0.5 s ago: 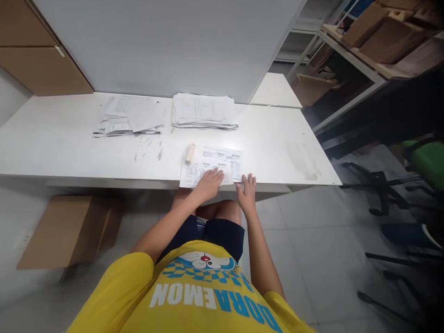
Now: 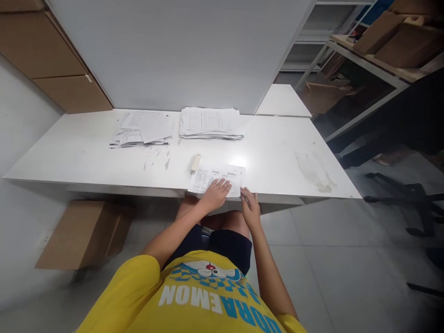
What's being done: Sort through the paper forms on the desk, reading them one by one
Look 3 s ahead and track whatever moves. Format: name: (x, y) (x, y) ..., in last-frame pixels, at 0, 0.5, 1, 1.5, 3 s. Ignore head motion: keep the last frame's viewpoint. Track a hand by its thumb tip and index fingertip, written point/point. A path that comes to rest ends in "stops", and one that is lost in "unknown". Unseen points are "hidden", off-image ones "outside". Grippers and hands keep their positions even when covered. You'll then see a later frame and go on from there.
printed forms with tables: (219, 180) (214, 195) (202, 211) (192, 209) (199, 196)
left hand: (225, 196)/(231, 185) (215, 208)/(228, 204) (163, 205)/(168, 195) (175, 203)/(175, 205) (180, 177)/(184, 167)
right hand: (244, 198)/(239, 191) (234, 202)/(236, 194) (222, 217)/(218, 211) (214, 210)/(211, 203) (221, 190)/(221, 198)

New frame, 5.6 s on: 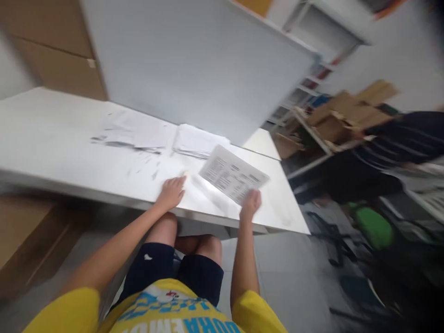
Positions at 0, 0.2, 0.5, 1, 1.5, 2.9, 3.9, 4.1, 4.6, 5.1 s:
printed forms with tables: (233, 175) (218, 152) (203, 143) stops
white paper sheets with printed text: (147, 131) (147, 131) (147, 131) (147, 131) (147, 131) (156, 137) (145, 128) (147, 129) (145, 123) hidden
right hand: (245, 189)/(241, 192) (238, 152)/(231, 159) (215, 141)/(216, 143) (219, 185)/(225, 181) (220, 185)/(227, 180) (218, 187)/(225, 183) (218, 186)/(224, 182) (219, 185)/(225, 181) (220, 184)/(225, 179) (223, 186)/(224, 182)

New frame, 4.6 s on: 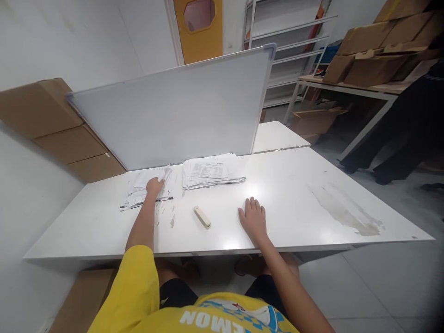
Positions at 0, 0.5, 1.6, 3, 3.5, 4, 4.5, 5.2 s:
white paper sheets with printed text: (157, 179) hidden (221, 275) (221, 243) (218, 242) (234, 236) (231, 236) (233, 239)
right hand: (242, 209)/(248, 200) (245, 212)/(247, 204) (251, 266)/(250, 261) (240, 239)/(239, 227) (242, 236)/(239, 231) (254, 222)/(252, 210) (252, 224)/(250, 215) (252, 224)/(251, 220)

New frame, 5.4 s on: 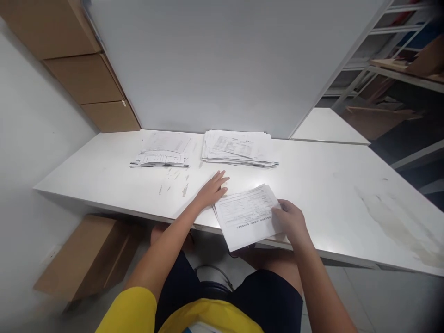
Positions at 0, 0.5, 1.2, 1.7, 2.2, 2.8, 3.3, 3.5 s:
white paper sheets with printed text: (248, 217) (250, 218) (253, 212) (247, 214) (277, 182) (237, 148) stops
left hand: (228, 188)/(230, 179) (228, 189)/(231, 181) (226, 189)/(232, 181) (223, 188)/(228, 178) (230, 196)/(227, 179) (230, 201)/(227, 180) unknown
right hand: (274, 209)/(271, 203) (276, 212)/(272, 203) (277, 213)/(277, 204) (275, 210)/(274, 203) (294, 197)/(297, 196) (250, 148)/(256, 140) (173, 156)/(175, 149) (173, 158)/(178, 152)

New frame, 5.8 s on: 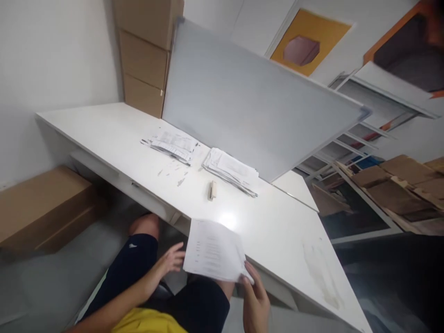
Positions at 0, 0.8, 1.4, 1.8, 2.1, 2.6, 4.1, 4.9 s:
cream stapler: (212, 191) (212, 191) (212, 191) (212, 191) (211, 188) (210, 186) (217, 199) (217, 199)
lightly printed white forms: (215, 251) (221, 221) (229, 223) (232, 217) (230, 221) hidden (238, 165) (238, 165)
printed forms with bold heading: (173, 142) (173, 142) (173, 142) (173, 142) (173, 142) (173, 142) (173, 142) (189, 148)
left hand: (175, 249)/(189, 245) (197, 222)/(194, 205) (208, 206)/(205, 191) (211, 209)/(214, 195) (209, 207)/(217, 196) (214, 204)/(220, 196) (202, 164)/(205, 158) (194, 168)/(199, 163)
right hand: (245, 277)/(244, 266) (240, 232)/(248, 222) (248, 235)/(254, 225) (251, 232)/(251, 225) (248, 233)/(248, 227) unknown

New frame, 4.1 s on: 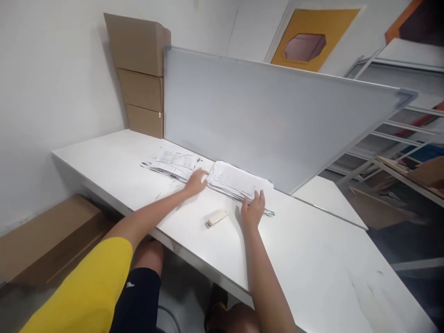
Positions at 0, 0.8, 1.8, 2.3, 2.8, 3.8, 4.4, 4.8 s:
printed forms with bold heading: (177, 159) (189, 167) (230, 215) (227, 201) (226, 209) (228, 191) (234, 189) (237, 194)
left hand: (203, 183)/(206, 176) (197, 187)/(202, 182) (214, 219)/(221, 220) (223, 225)/(228, 212) (211, 216)/(225, 206) (198, 199)/(200, 187) (207, 185)/(209, 179) (211, 185)/(213, 183)

